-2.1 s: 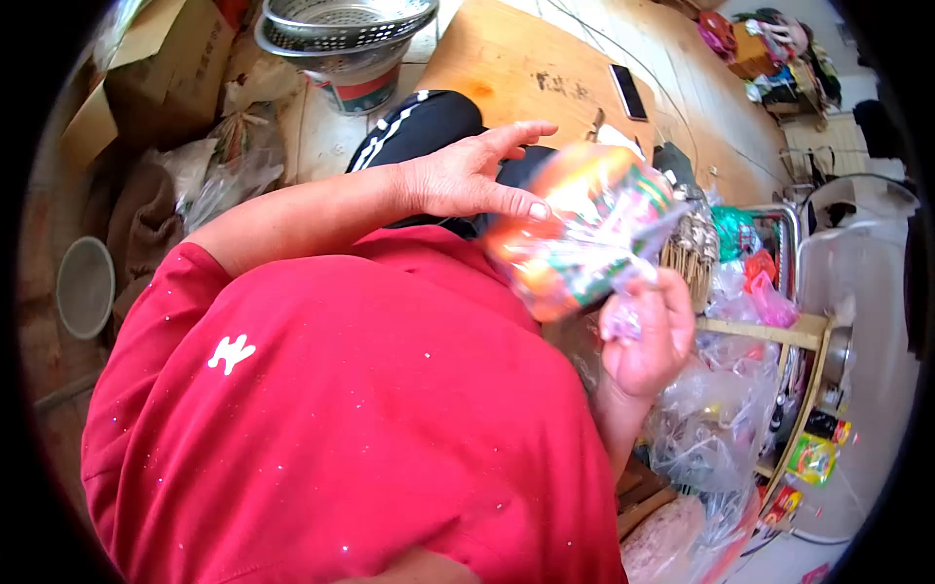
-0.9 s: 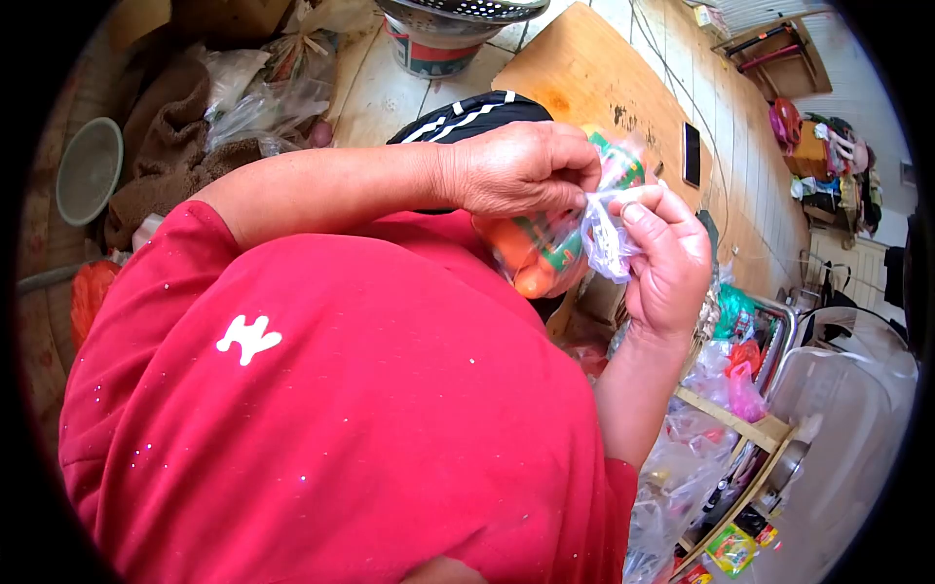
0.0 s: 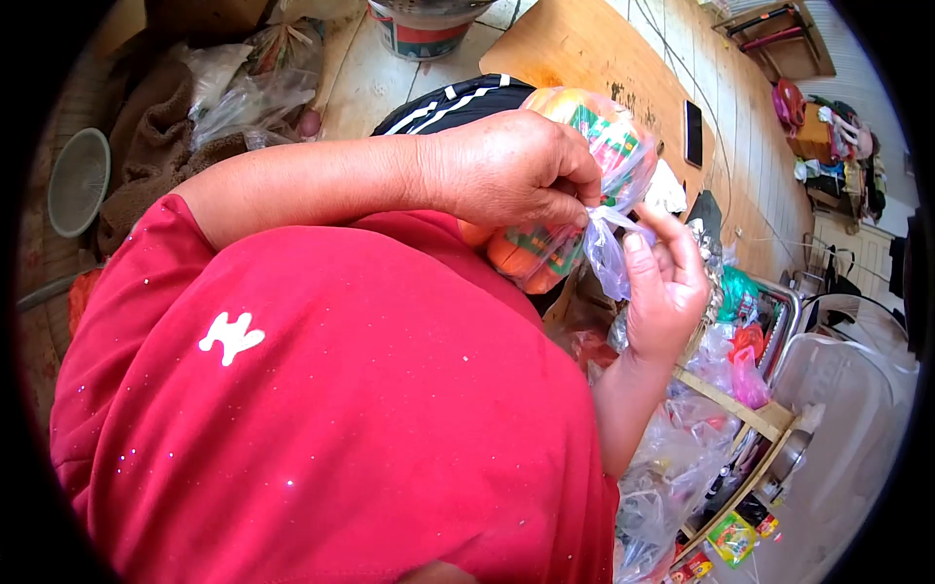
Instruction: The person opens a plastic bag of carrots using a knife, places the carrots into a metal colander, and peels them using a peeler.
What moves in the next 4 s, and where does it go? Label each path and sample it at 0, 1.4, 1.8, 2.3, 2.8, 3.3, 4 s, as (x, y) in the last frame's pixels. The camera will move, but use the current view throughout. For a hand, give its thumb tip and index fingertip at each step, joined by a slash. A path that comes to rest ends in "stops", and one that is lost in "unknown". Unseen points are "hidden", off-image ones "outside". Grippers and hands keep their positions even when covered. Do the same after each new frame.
green printed carrot label sheet: (584, 182) (590, 158) stops
left hand: (575, 225)/(578, 204) (557, 222)/(561, 209) (552, 225)/(562, 213) (559, 216)/(565, 208) (562, 220)/(566, 206) (561, 225)/(563, 214) (564, 214)/(560, 206)
right hand: (625, 239)/(631, 216) (576, 238)/(590, 229) (576, 237)/(586, 227) (578, 235)/(588, 234) (580, 232)/(592, 229) (573, 231)/(589, 233) (582, 227)/(594, 226)

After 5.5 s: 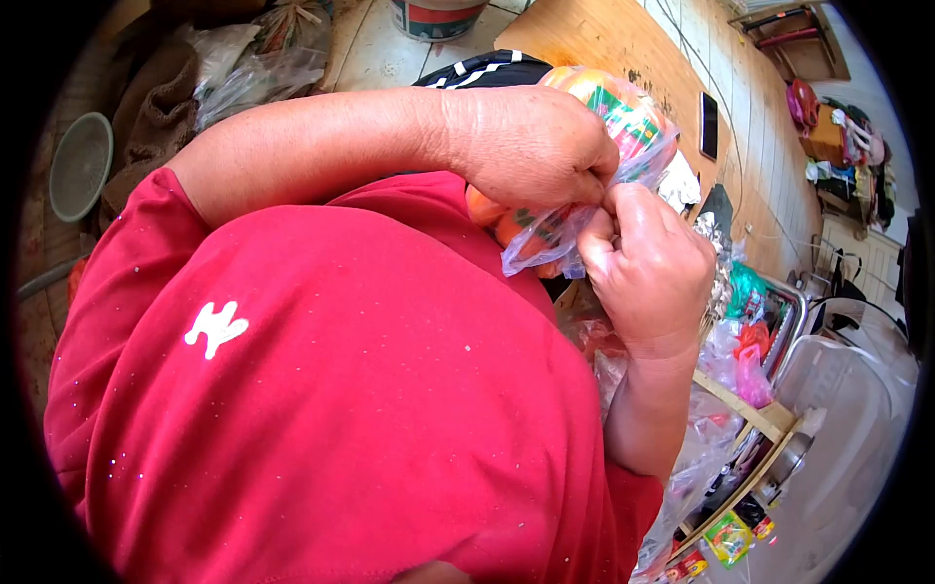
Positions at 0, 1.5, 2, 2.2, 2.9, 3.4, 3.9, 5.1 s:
left hand: (591, 198)/(578, 183) (599, 197)/(598, 187) (596, 196)/(591, 183) (598, 194)/(590, 183) (595, 197)/(584, 182) (600, 203)/(590, 190) (594, 198)/(584, 187) (584, 219)/(580, 203)
right hand: (610, 211)/(621, 213) (632, 201)/(648, 210) (618, 205)/(630, 197) (630, 207)/(635, 193) (639, 189)/(642, 193) (631, 209)/(635, 213) (638, 205)/(642, 203) (646, 283)/(640, 269)

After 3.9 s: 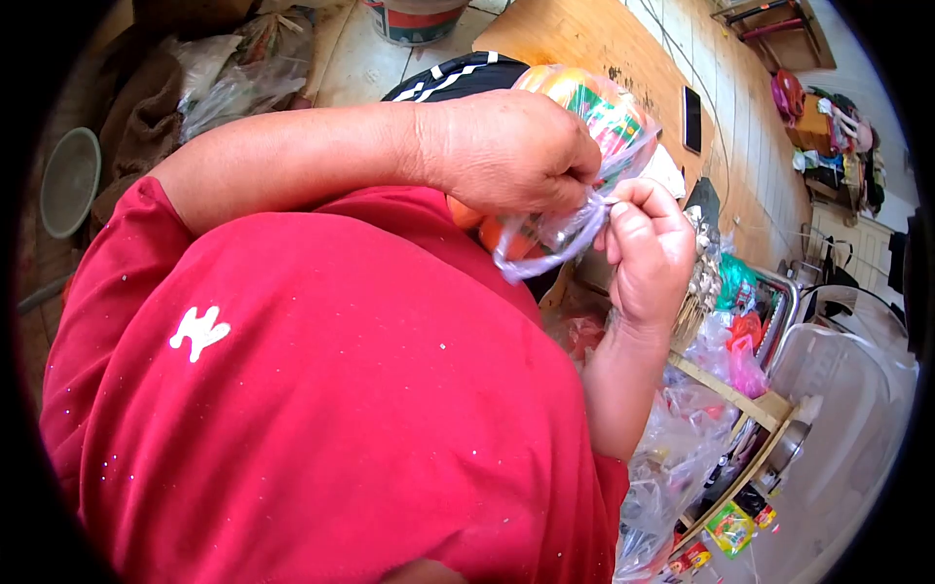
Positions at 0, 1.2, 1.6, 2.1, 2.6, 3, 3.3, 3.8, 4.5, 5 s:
clear plastic bag of carrots: (561, 164) (558, 164) (562, 168) (574, 168) (585, 169) (573, 170) (550, 194) (557, 190) (550, 184) (547, 183)
green printed carrot label sheet: (602, 134) (593, 136) (595, 141) (608, 131) (611, 119) (601, 124) (568, 198) (572, 186) (563, 187) (549, 198)
left hand: (569, 198)/(559, 187) (559, 219)/(555, 203) (556, 218)/(552, 205) (546, 264)/(564, 220) (588, 259)/(625, 239) (586, 263)/(611, 234) (567, 166)/(623, 133) (548, 106)/(569, 81) (550, 182)/(580, 165) (585, 170)/(595, 157)
right hand: (614, 203)/(618, 200) (622, 281)/(616, 267) (588, 326)/(592, 314) (636, 319)/(637, 299) (612, 290)/(642, 237) (608, 243)/(641, 220) (600, 297)/(601, 290) (674, 335)/(667, 307) (643, 256)/(655, 195) (582, 202)/(597, 179)

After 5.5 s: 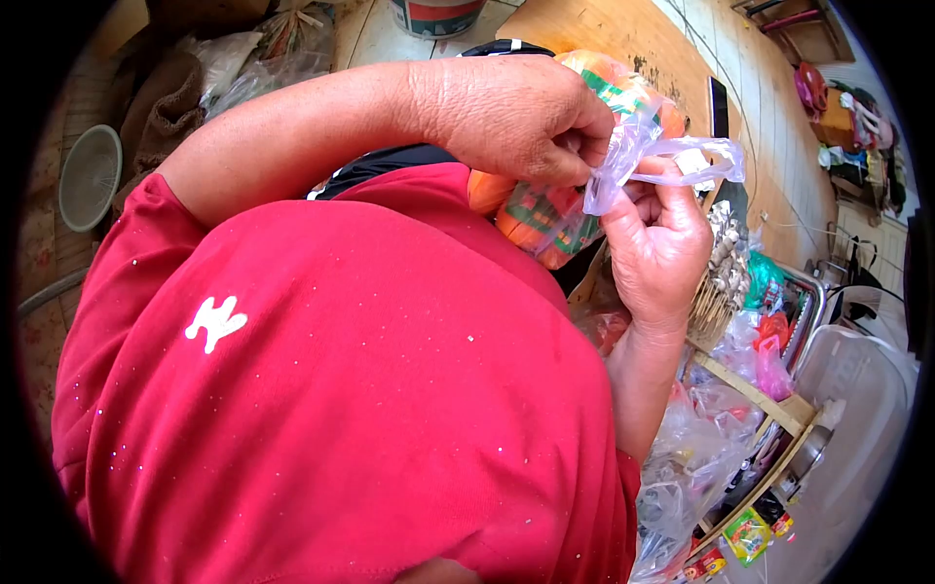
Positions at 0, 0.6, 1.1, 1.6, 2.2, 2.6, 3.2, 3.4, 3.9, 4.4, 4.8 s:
clear plastic bag of carrots: (573, 161) (580, 161) (577, 160) (582, 163) (582, 159) (586, 152) stops
curved knife with wooden handle: (700, 206) (700, 206) (700, 206) (700, 206) (700, 206) (702, 202) (767, 238) (767, 233) (664, 238) (635, 214) (632, 221)
green printed carrot label sheet: (577, 175) (590, 166) (590, 167) (594, 184) (585, 170) (588, 157) (591, 159) (590, 162) (589, 153) stops
left hand: (571, 174)/(581, 159) (548, 90)/(542, 95) (419, 134)/(495, 109) (622, 179)/(630, 149) (573, 227)/(579, 218) (578, 195)/(582, 191) (571, 215)/(568, 209) (566, 227)/(566, 216) (548, 237)/(558, 226) (553, 245)/(559, 240) (558, 259)/(561, 254)
right hand: (613, 188)/(623, 174) (662, 273)/(671, 270) (649, 318)/(655, 275) (637, 268)/(655, 237) (687, 219)/(687, 220) (685, 219)/(688, 232) (732, 247)/(731, 235) (712, 254)/(720, 232) (674, 267)/(688, 238) (656, 243)/(661, 209) (654, 254)/(658, 224)

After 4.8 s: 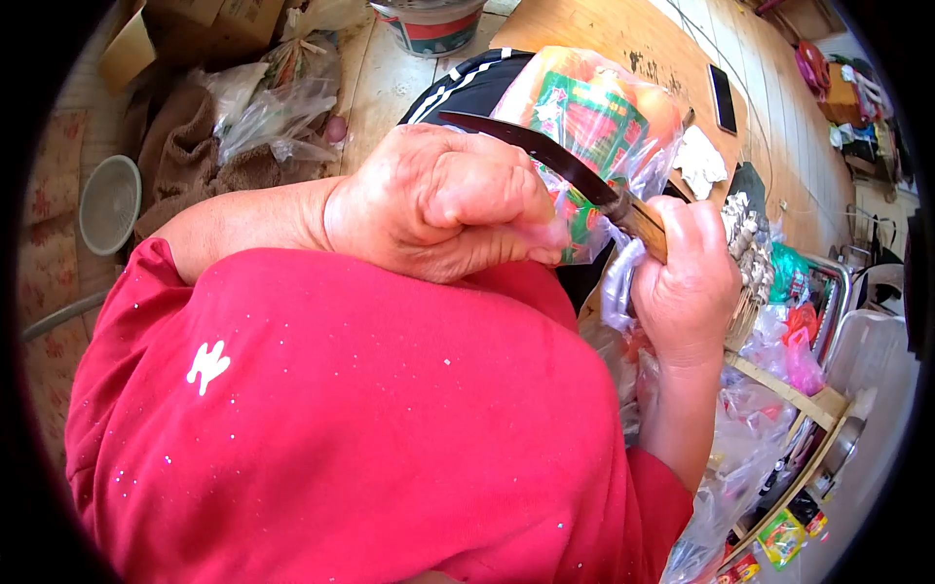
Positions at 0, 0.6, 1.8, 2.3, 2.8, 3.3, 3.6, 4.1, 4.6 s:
clear plastic bag of carrots: (587, 149) (591, 151) (586, 152) (589, 150) (566, 157) (566, 157) (587, 148) (588, 155) (587, 163)
curved knife with wooden handle: (611, 201) (632, 272) (614, 305) (599, 319) (704, 287) (730, 223) (716, 200) (712, 184) hidden
left hand: (538, 248)/(540, 243) (533, 270)/(518, 239) (499, 230)/(514, 216) (524, 248)/(543, 245) outside (382, 74)/(415, 51) (567, 159)/(596, 161) (577, 156)/(653, 72) (564, 135)/(601, 98)
right hand: (657, 243)/(656, 210) (613, 319)/(631, 298) (601, 348)/(621, 325) (598, 347)/(611, 324) (658, 339)/(670, 319) (717, 233)/(706, 233) (709, 206)/(697, 211) (695, 187)/(702, 188) (675, 197)/(684, 182)

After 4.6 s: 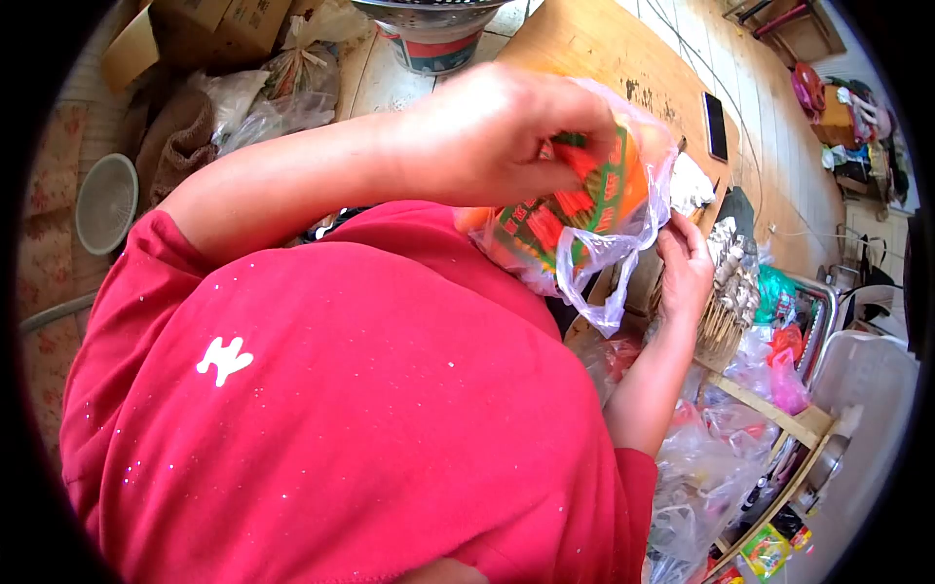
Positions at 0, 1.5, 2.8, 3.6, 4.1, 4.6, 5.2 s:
clear plastic bag of carrots: (577, 197) (583, 196) (567, 198) (555, 197) (559, 198) (566, 208) (666, 145)
perforated metal colander: (431, 3) (431, 3) outside outside (620, 55) (608, 51) (608, 51)
green printed carrot label sheet: (570, 197) (316, 143) (316, 143) (316, 143) (316, 143) (316, 143) hidden
left hand: (557, 181)/(594, 149) (527, 171)/(541, 123) outside (651, 14)/outside (607, 82)/(615, 67) (551, 130)/(557, 102) (657, 30)/(688, 55)
right hand: (662, 230)/(671, 214) (603, 231)/(608, 204) (634, 215)/(629, 192) (633, 225)/(623, 201) (630, 232)/(623, 207) (589, 256)/(598, 223) (752, 187)/(727, 150)

